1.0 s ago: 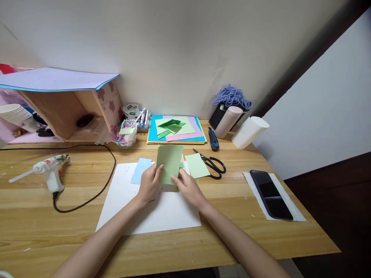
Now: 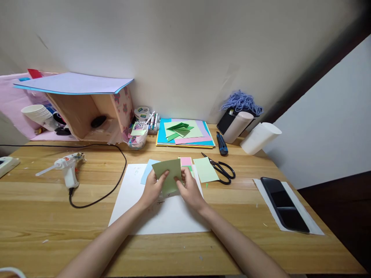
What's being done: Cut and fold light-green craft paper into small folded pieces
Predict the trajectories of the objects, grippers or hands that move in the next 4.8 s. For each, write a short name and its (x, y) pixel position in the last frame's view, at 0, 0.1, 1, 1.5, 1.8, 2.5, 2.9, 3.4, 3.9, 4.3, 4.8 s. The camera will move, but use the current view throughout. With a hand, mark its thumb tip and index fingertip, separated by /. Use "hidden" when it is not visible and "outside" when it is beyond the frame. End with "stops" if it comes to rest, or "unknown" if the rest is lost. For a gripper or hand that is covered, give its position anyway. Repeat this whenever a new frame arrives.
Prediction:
bunch of pink and green paper strips: (186, 163) (186, 163) (189, 176) (189, 176) (190, 174) (192, 172) (190, 173) (190, 166) (189, 165) (185, 162) (184, 164)
left hand: (167, 171)/(168, 167) (168, 171)/(169, 167) (163, 175)/(156, 162) (176, 178)/(175, 173) (186, 180)/(183, 174) (188, 180)/(185, 174) (187, 175)/(189, 171) (202, 175)/(201, 166) (201, 171)/(202, 173) (193, 159)/(195, 171) (190, 155)/(193, 161)
right hand: (176, 179)/(175, 174) (178, 177)/(177, 172) (190, 183)/(187, 170) (190, 184)/(187, 168) (191, 182)/(189, 156) (191, 181)/(194, 160) (191, 180)/(195, 160) (194, 176)/(187, 170) (186, 180)/(182, 172) (184, 181)/(185, 180) (185, 177)/(184, 178)

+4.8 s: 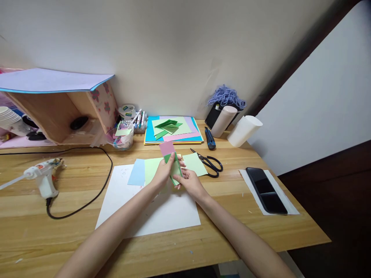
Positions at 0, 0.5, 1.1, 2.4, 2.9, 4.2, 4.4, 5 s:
large light-green paper rectangle: (152, 170) (157, 180) (157, 185) (156, 181) stops
pale yellow paper strips: (170, 160) (170, 160) (170, 160) (179, 173) (178, 172) (165, 176) stops
bunch of pink and green paper strips: (172, 162) (195, 151) (196, 151) (199, 149) (199, 150) (190, 156) (188, 157) (193, 153)
left hand: (176, 152)/(181, 159) (153, 171)/(152, 161) (154, 168)/(156, 163) (176, 164)/(171, 156) (174, 162)/(173, 152) (164, 166)/(162, 159) (157, 157)/(154, 150) (141, 163)/(136, 163)
right hand: (172, 175)/(173, 176) (192, 159)/(192, 160) (193, 159)/(192, 159) (196, 157)/(195, 157) (196, 157)/(194, 156) (189, 164)/(187, 163) (187, 165)/(185, 166) (191, 162)/(189, 161)

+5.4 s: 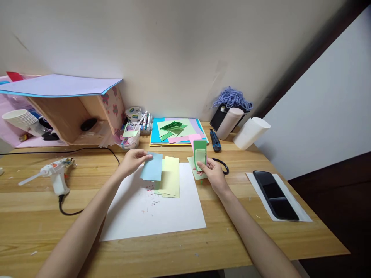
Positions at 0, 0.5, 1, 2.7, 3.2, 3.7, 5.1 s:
large light-green paper rectangle: (158, 185) (158, 185) (158, 185) (158, 185) (158, 185) (176, 169) (180, 161)
pale yellow paper strips: (170, 178) (170, 178) (170, 178) (170, 178) (170, 178) (182, 163) (174, 160)
bunch of pink and green paper strips: (199, 154) (213, 147) (223, 144) (195, 157) (172, 178) (173, 170) (183, 164)
light-blue paper piece: (152, 167) (174, 172) (210, 168) hidden hidden hidden hidden
light-green paper square: (195, 171) (195, 171) (209, 165) hidden hidden hidden hidden
left hand: (152, 156)/(149, 160) (170, 161)/(166, 164) (196, 164)/(195, 159) (136, 137)/(133, 136) (159, 166)/(157, 164) (176, 170)/(176, 169) (182, 168)/(180, 164)
right hand: (197, 162)/(196, 161) (209, 155)/(207, 155) (218, 151)/(216, 152) (190, 166)/(191, 166) (168, 183)/(168, 185) (173, 179)/(175, 180) unknown

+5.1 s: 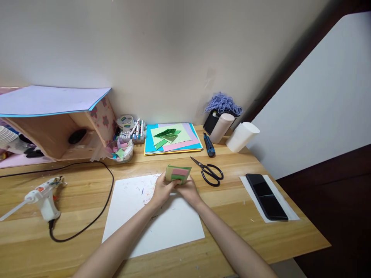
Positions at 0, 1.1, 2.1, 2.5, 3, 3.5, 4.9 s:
large light-green paper rectangle: (177, 175) (179, 166) (224, 154) hidden hidden hidden hidden
pale yellow paper strips: (170, 172) (174, 166) (221, 156) (223, 160) stops
bunch of pink and green paper strips: (179, 175) (181, 165) (224, 154) (226, 157) stops
light-green paper square: hidden hidden hidden hidden hidden (169, 138) (175, 175)
green kite-shaped folded paper: hidden hidden hidden hidden hidden (167, 135) (165, 169)
left hand: (179, 180)/(177, 176) (173, 173)/(175, 173) (177, 176)/(177, 173) (176, 176)/(177, 174) (174, 177)/(177, 176) (172, 179)/(176, 177) (168, 173)/(171, 167)

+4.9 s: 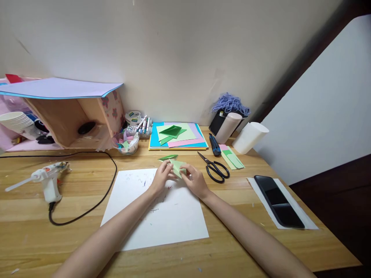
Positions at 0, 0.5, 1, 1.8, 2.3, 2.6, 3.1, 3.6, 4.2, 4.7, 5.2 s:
light-green paper square: (179, 168) (172, 169) (177, 171) (179, 171) (179, 170) (179, 171) (180, 172) (178, 173) stops
left hand: (172, 164)/(175, 161) (172, 166)/(172, 169) (176, 170)/(178, 175) (176, 170)/(175, 173) (175, 169)/(174, 171) (174, 169)/(174, 171) (176, 171)/(174, 173) (176, 172)/(176, 178) (176, 172)/(173, 179) stops

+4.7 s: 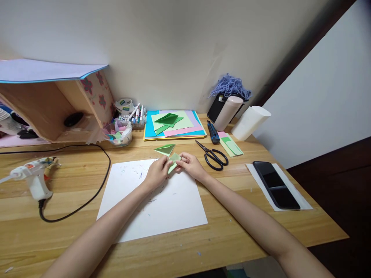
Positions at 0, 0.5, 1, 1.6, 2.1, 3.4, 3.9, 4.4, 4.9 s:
light-green paper square: (173, 163) (175, 165) (171, 163) (172, 161) (173, 159) (178, 154) (173, 158) (169, 158) (168, 160)
left hand: (172, 161)/(170, 167) (174, 163)/(171, 170) (179, 165)/(174, 166) (176, 164)/(171, 160) (176, 163)/(170, 158) (168, 158)/(167, 155) (169, 157)/(168, 159) (166, 156)/(168, 159) (169, 159)/(166, 151)
right hand: (176, 161)/(176, 162) (176, 162)/(177, 164) (177, 160)/(180, 165) (178, 159)/(179, 161) (176, 164)/(175, 163) (179, 158)/(178, 158) (177, 161)/(178, 162) (176, 162)/(181, 166) (182, 159)/(178, 152)

